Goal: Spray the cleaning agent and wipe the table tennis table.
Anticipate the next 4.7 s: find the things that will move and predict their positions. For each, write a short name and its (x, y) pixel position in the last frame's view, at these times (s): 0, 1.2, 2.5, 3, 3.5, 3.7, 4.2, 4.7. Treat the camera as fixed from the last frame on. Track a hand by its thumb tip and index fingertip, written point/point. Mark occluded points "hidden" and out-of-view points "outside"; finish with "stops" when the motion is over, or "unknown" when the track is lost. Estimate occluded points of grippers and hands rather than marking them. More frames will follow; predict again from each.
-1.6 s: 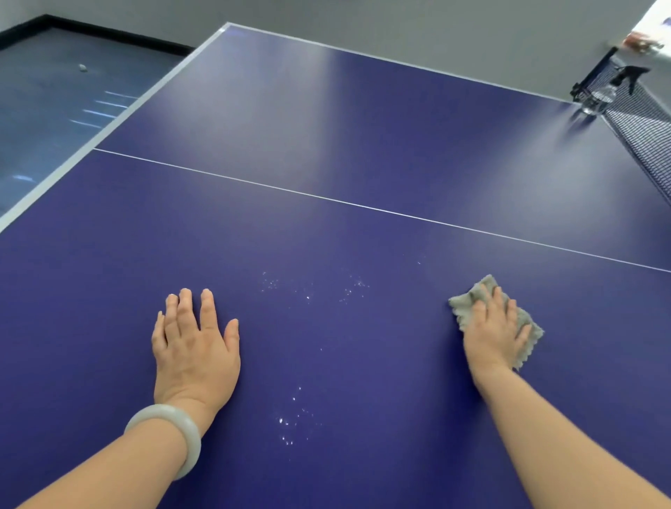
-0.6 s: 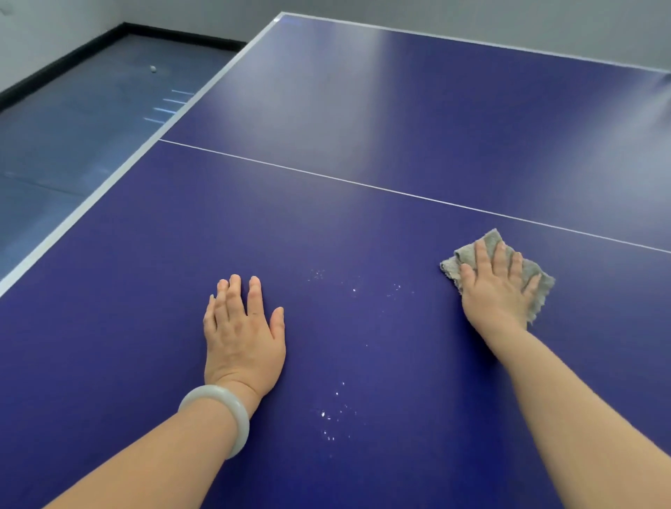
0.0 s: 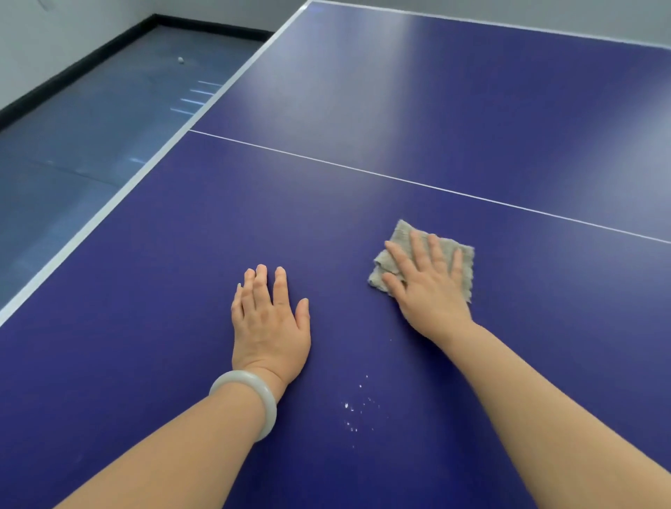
grey cleaning cloth: (424, 264) (355, 267) (312, 472) outside outside outside (321, 508) outside
left hand: (299, 298)/(274, 268) (216, 373)/(208, 326) (215, 373)/(205, 323) (218, 373)/(205, 325) (178, 461)/(188, 390) outside/(94, 458) outside/(82, 459) outside
right hand: (387, 272)/(391, 241) (325, 251)/(351, 227) (275, 478)/(299, 420) outside/(339, 457) outside/(383, 472) outside (289, 487)/(328, 441) outside/(221, 448)

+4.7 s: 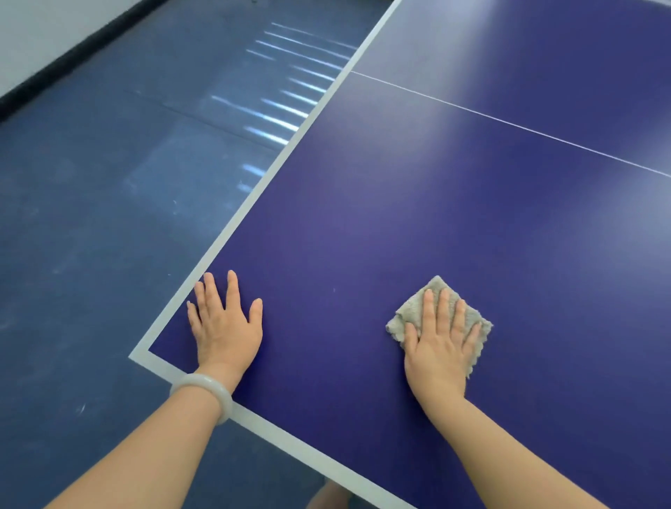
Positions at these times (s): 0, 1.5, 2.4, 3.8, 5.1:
grey cleaning cloth: (440, 324) (430, 334) outside outside hidden
left hand: (255, 302)/(228, 273) (251, 303)/(226, 275) (468, 414)/(470, 355) outside outside
right hand: (414, 325)/(433, 292) (409, 348)/(410, 312) (519, 508)/(534, 461) outside unknown

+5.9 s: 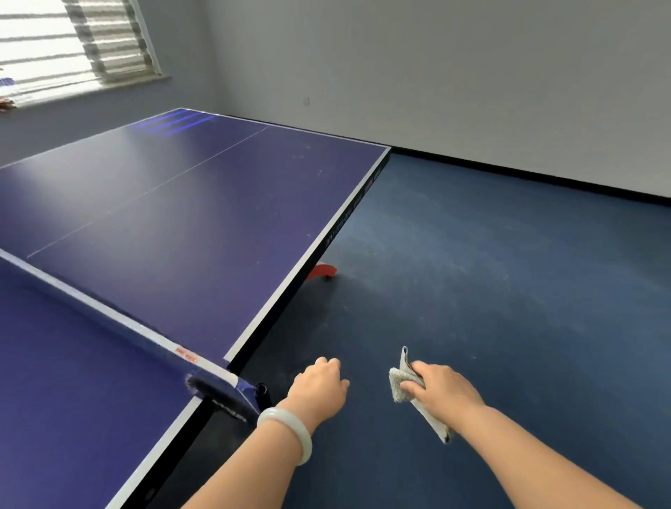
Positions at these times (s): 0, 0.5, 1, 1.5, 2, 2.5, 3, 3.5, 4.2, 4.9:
grey cleaning cloth: (412, 390) (338, 277) (273, 263) (231, 310) (242, 305) (226, 338) (203, 347) (206, 339) (203, 343) (220, 341)
left hand: (345, 378)/(336, 371) (290, 298)/(278, 300) (254, 314)/(236, 324) (223, 334)/(200, 347) (230, 296)/(212, 304) (228, 321)/(207, 344) (193, 333)/(172, 359) (194, 327)/(170, 349) (192, 333)/(170, 353) (210, 326)/(194, 351)
right hand: (405, 380)/(420, 389) (330, 272)/(340, 276) (264, 258)/(271, 264) (235, 312)/(221, 317) (213, 284)/(193, 287) (196, 292)/(178, 296) stops

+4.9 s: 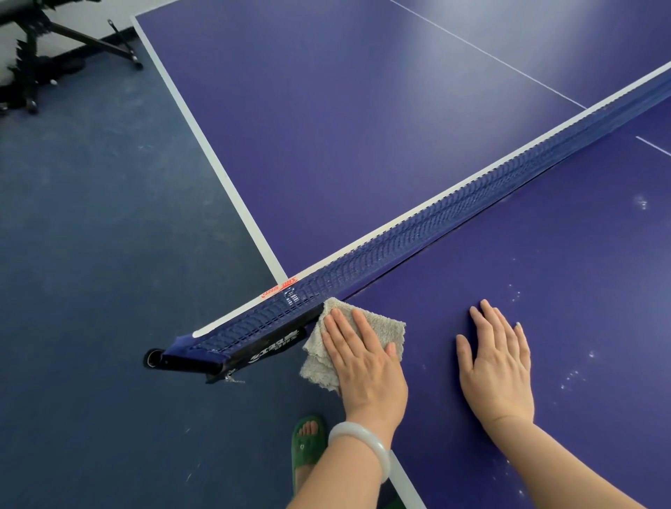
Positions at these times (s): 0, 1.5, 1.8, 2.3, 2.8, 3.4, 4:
grey cleaning cloth: (352, 346) (464, 439) (378, 357) (378, 320) (398, 355) (453, 337) (494, 319)
left hand: (387, 341)/(349, 310) (517, 489)/(511, 422) (430, 365)/(401, 323) (423, 329)/(401, 291) (446, 383)/(435, 333) (502, 367)/(499, 320) (530, 348)/(540, 305)
right hand: (464, 337)/(476, 311) (613, 406)/(647, 386) (610, 404)/(649, 385) (610, 404)/(648, 387) (614, 405)/(648, 386) (618, 405)/(649, 384) (631, 346)/(660, 338)

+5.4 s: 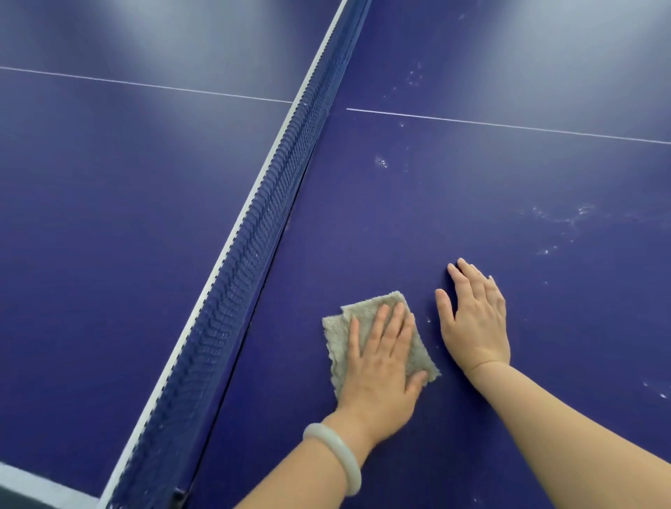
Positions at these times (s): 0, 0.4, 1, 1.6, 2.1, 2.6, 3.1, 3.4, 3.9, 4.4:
grey cleaning cloth: (377, 345) (387, 347) (468, 258) (372, 251) (323, 224) (320, 215) (348, 208) (353, 182) (360, 135) (445, 135)
left hand: (424, 369)/(410, 314) (321, 279)/(295, 254) (324, 282)/(298, 256) (323, 280)/(299, 262) (322, 282)/(300, 269) (323, 282)/(298, 263) (321, 286)/(298, 271) (343, 235)/(316, 211) (345, 235)/(319, 222) (345, 234)/(319, 221)
right hand: (443, 291)/(455, 266) (442, 293)/(449, 267) (455, 258)/(469, 226) (350, 268)/(335, 244) (303, 239)/(288, 229) (303, 224)/(287, 208) (332, 214)/(323, 188) (336, 187)/(330, 164) (336, 137)/(339, 117) (419, 130)/(432, 115)

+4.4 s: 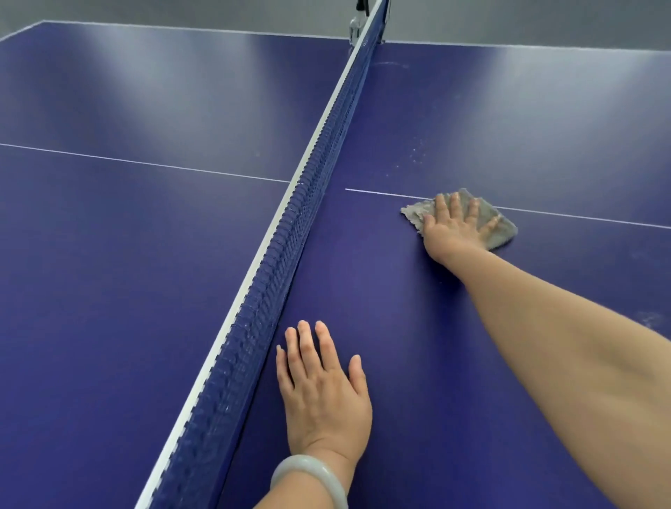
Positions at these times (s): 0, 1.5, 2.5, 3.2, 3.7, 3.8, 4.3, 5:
grey cleaning cloth: (460, 220) (561, 382) (503, 489) outside outside outside outside outside
left hand: (353, 360)/(317, 335) (351, 360)/(314, 330) outside/(347, 489) outside/(348, 482) outside/(348, 482) outside/(347, 481) outside/(348, 482) outside
right hand: (432, 215)/(443, 197) (533, 387)/(535, 340) outside/(467, 456) outside/(550, 502) outside outside outside outside

